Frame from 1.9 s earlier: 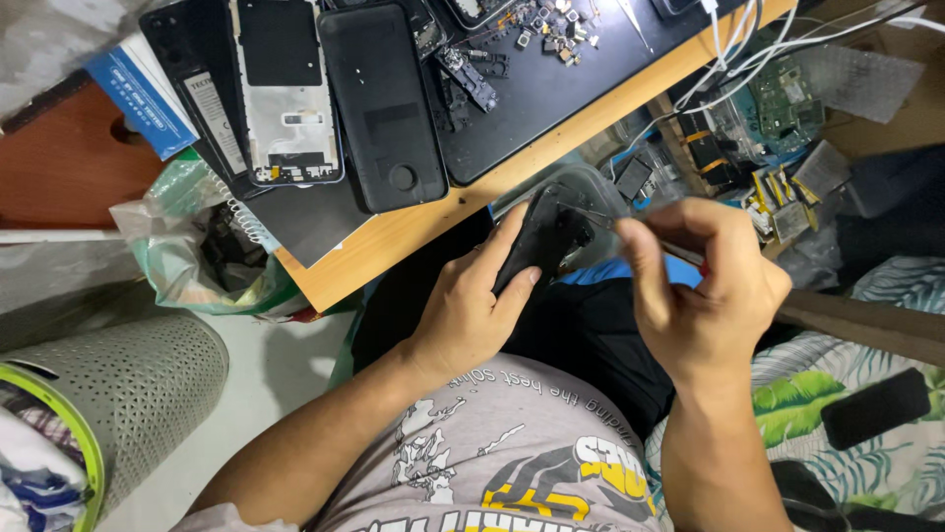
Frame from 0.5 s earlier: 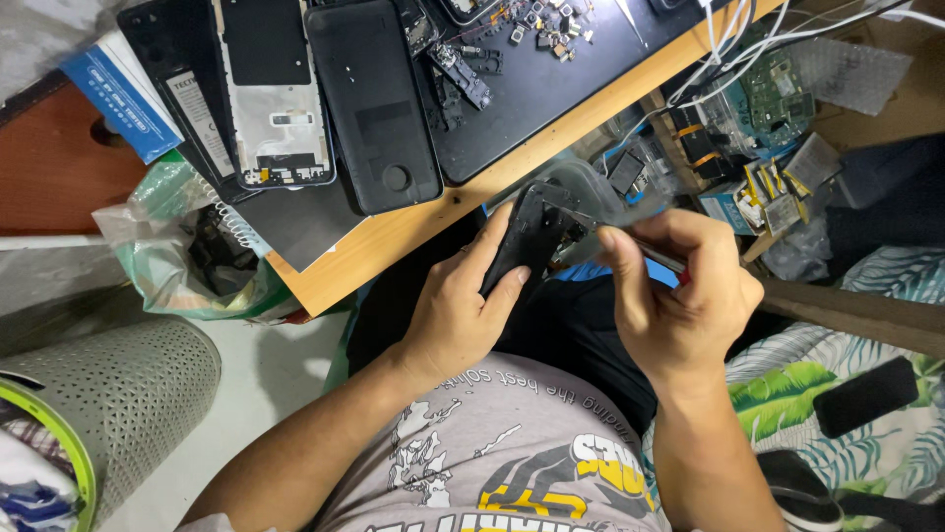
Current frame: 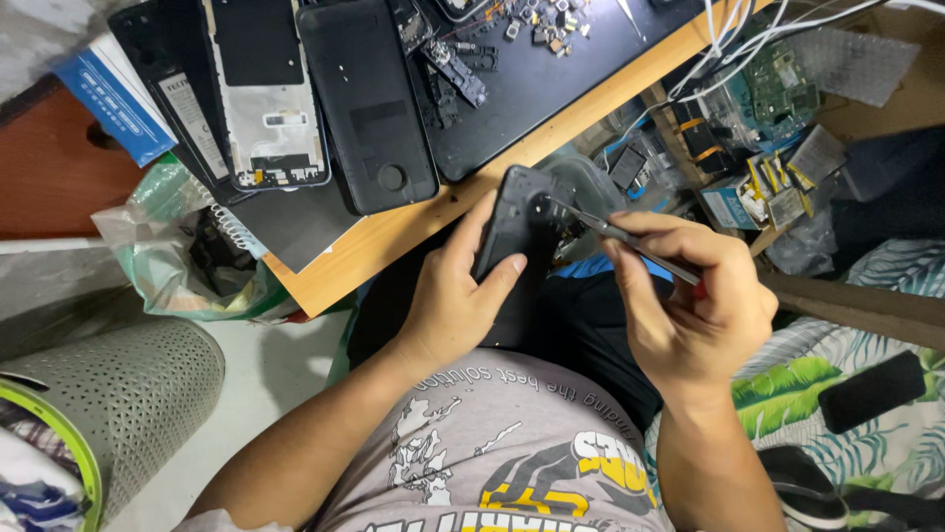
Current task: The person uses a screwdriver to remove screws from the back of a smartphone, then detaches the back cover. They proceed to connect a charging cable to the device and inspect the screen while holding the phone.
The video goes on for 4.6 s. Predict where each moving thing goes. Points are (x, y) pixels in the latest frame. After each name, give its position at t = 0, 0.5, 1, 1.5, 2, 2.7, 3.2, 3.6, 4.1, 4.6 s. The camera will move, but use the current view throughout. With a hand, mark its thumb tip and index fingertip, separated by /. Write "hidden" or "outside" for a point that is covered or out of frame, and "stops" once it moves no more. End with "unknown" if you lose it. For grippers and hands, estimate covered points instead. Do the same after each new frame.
black smartphone: (512, 251) (515, 245) (514, 250) (522, 250) (509, 242) (505, 285) (492, 296) (519, 263) (540, 255) (527, 247)
silver screwdriver with red cap: (628, 241) (605, 283) (597, 282) (601, 259) (585, 251) (412, 103) (432, 116) (647, 267) (642, 276) (632, 267)
left hand: (517, 262)/(498, 193) (516, 258)/(499, 177) (516, 261)/(499, 183) (513, 268)/(496, 196) (505, 254)/(481, 177) (505, 276)/(487, 211) (511, 266)/(509, 235) (519, 249)/(532, 235) (545, 253)/(547, 248) (540, 255)/(541, 249)
right hand: (617, 236)/(655, 245) (587, 275)/(620, 284) (577, 273)/(605, 282) (589, 272)/(613, 236) (563, 246)/(584, 223) (406, 108)/(420, 97) (434, 126)/(443, 120) (636, 268)/(663, 268) (633, 274)/(661, 276) (624, 266)/(655, 269)

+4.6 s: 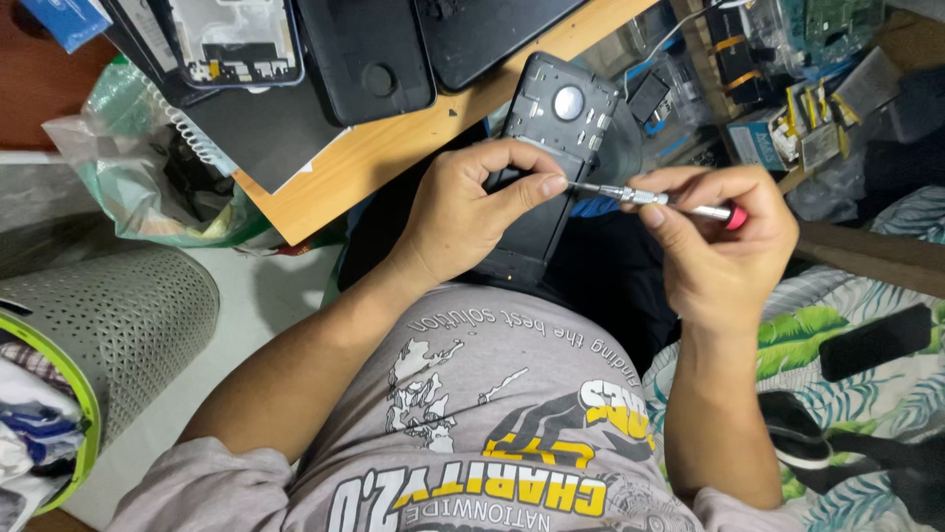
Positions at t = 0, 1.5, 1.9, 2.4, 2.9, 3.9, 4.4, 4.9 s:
black smartphone: (542, 174) (529, 185) (535, 179) (532, 181) (517, 185) stops
silver screwdriver with red cap: (661, 202) (645, 210) (636, 213) (613, 221) (659, 201) (642, 213) (642, 212) (639, 197)
left hand: (557, 183)/(557, 178) (531, 192)/(516, 105) (528, 196)/(512, 113) (529, 197)/(514, 118) (521, 193)/(512, 112) (521, 192)/(506, 107) stops
right hand: (652, 201)/(689, 205) (634, 202)/(675, 217) (620, 211)/(664, 220) (593, 216)/(636, 223) (651, 199)/(689, 213) (623, 207)/(661, 215) (628, 211)/(660, 219) (620, 192)/(657, 188)

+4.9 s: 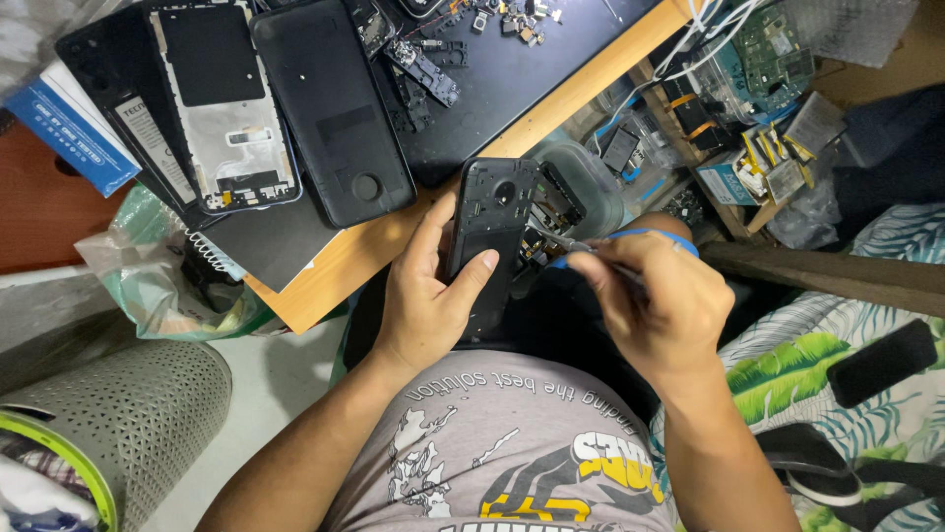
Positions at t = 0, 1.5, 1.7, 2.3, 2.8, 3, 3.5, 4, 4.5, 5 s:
black smartphone: (487, 247) (477, 239) (480, 239) (469, 247) (489, 290) (478, 290) (490, 275) (518, 274) (514, 269) (514, 263)
silver screwdriver with red cap: (594, 256) (588, 230) (593, 232) (623, 237) (383, 73) (376, 73) (563, 202) (608, 266) (606, 282) (600, 278)
left hand: (492, 259)/(469, 189) (482, 255)/(446, 183) (483, 256)/(446, 184) (469, 258)/(435, 191) (498, 294)/(477, 213) (503, 292)/(455, 187) (489, 257)/(501, 244) (521, 268)/(527, 255) (519, 265)/(517, 262) (523, 269)/(517, 260)
right hand: (577, 251)/(607, 248) (589, 241)/(624, 207) (585, 230)/(621, 211) (584, 219)/(628, 215) (380, 70)/(401, 60) (370, 73)/(391, 63) (566, 203)/(593, 193) (618, 267)/(639, 259) (601, 293)/(634, 286) (597, 288)/(622, 274)

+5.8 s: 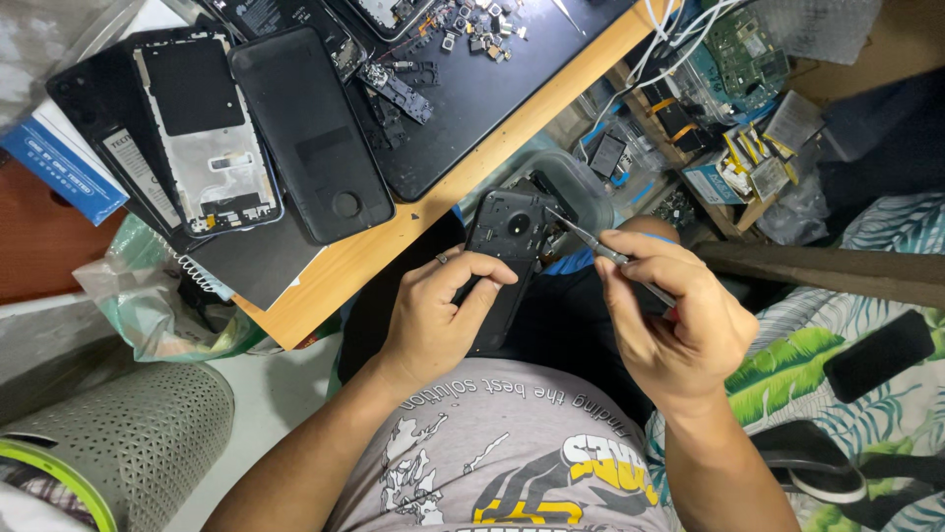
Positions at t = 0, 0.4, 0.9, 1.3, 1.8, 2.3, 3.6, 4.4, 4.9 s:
black smartphone: (498, 269) (498, 267) (496, 267) (495, 269) (491, 267) (483, 264) (488, 303) (473, 310) (473, 289)
silver screwdriver with red cap: (613, 257) (602, 251) (599, 243) (604, 241) (604, 240) (594, 227) (327, 105) (331, 91) (452, 175)
left hand: (495, 276)/(503, 276) (495, 279)/(505, 277) (495, 281)/(502, 279) (495, 288)/(457, 199) (495, 282)/(472, 207) (488, 279)/(462, 203) (495, 292)/(470, 223) (491, 290)/(483, 250) (484, 271)/(489, 258)
right hand: (607, 255)/(639, 269) (593, 257)/(618, 263) (588, 250)/(624, 242) (594, 245)/(620, 227) (593, 235)/(622, 216) (583, 231)/(618, 208) (323, 109)/(333, 101) (327, 99)/(337, 92) (458, 180)/(472, 173)

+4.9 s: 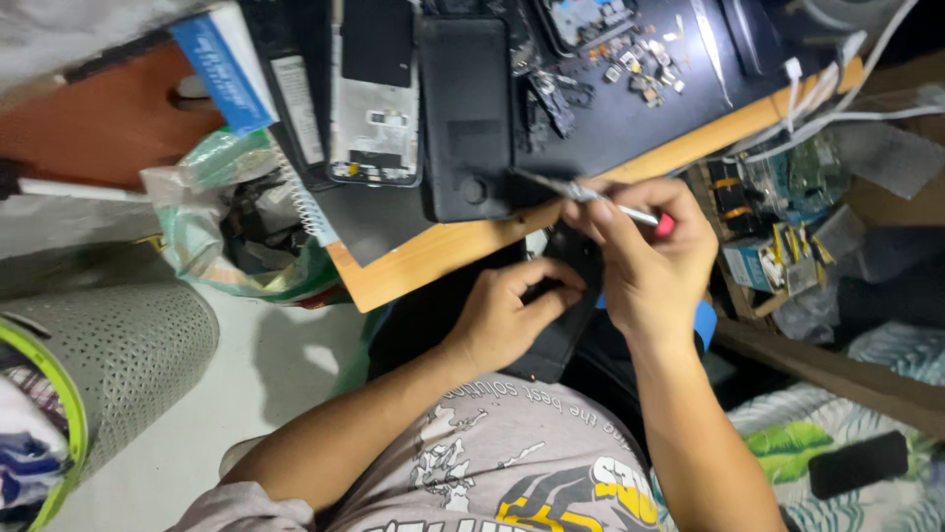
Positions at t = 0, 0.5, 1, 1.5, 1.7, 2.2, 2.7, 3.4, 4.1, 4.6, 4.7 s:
black smartphone: (555, 307) (592, 295) (591, 298) (593, 299) (601, 300) (590, 295) (601, 289) stops
silver screwdriver with red cap: (598, 201) (674, 306) (677, 327) (671, 328) (676, 323) (687, 322) (680, 305) (701, 316) (705, 310) stops
left hand: (572, 293)/(577, 283) (597, 276)/(609, 267) (604, 299)/(601, 292) (610, 302)/(606, 292) (612, 307)/(604, 218) (591, 314)/(601, 243) (589, 313)/(610, 244) (594, 318)/(612, 251) (592, 321)/(611, 250) (590, 313)/(607, 244) (587, 315)/(604, 246)
right hand: (603, 207)/(619, 205) (687, 311)/(701, 310) (682, 330)/(701, 330) (670, 338)/(694, 335) (679, 333)/(704, 330) (683, 318)/(715, 334) (687, 327)/(704, 340) (689, 329)/(733, 318) (705, 297)/(736, 293) (692, 314)/(745, 305) (691, 294)/(726, 302)

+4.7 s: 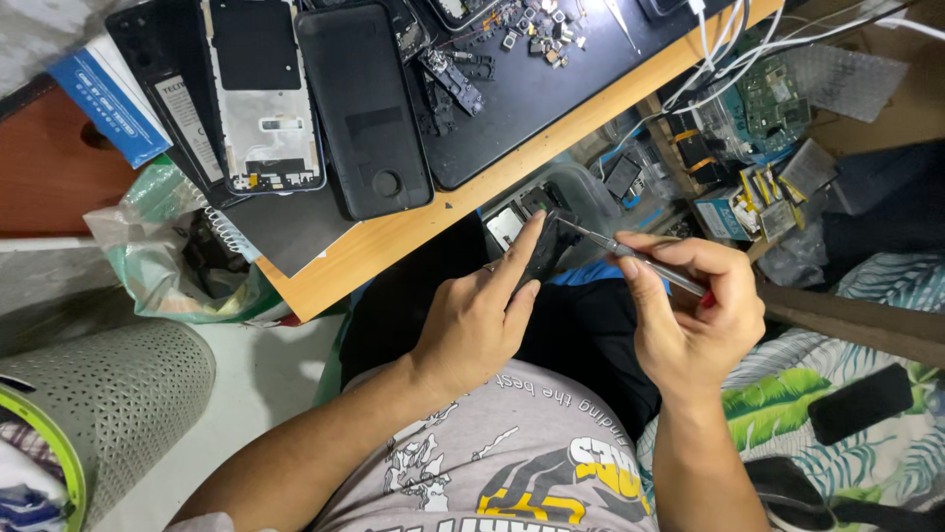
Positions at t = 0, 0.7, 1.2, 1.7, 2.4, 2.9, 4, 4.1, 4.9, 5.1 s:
black smartphone: (546, 257) (524, 268) (506, 271) (504, 272) (509, 304) (501, 295) (543, 254) (542, 255) (529, 251) (533, 252)
silver screwdriver with red cap: (641, 260) (668, 121) outside outside (589, 27) stops
black phone back cover: (363, 111) (363, 111) (363, 111) (363, 111) (377, 102) (489, 149) (603, 248) (619, 248) (571, 253) (560, 253)
left hand: (534, 287)/(534, 213) (524, 282)/(513, 207) (505, 282)/(492, 210) (503, 273)/(486, 222) (523, 283)/(511, 223) (504, 271)/(531, 223) (548, 272)/(545, 204) (541, 256)/(548, 200) (521, 235)/(554, 219) (518, 239)/(542, 216)
right hand: (629, 248)/(664, 251) (671, 123)/(677, 125) outside outside (449, 176)/(465, 156) (605, 183)/(602, 170) (631, 301)/(660, 189) (654, 299)/(672, 190) (551, 243)/(610, 189) (540, 241)/(603, 179)

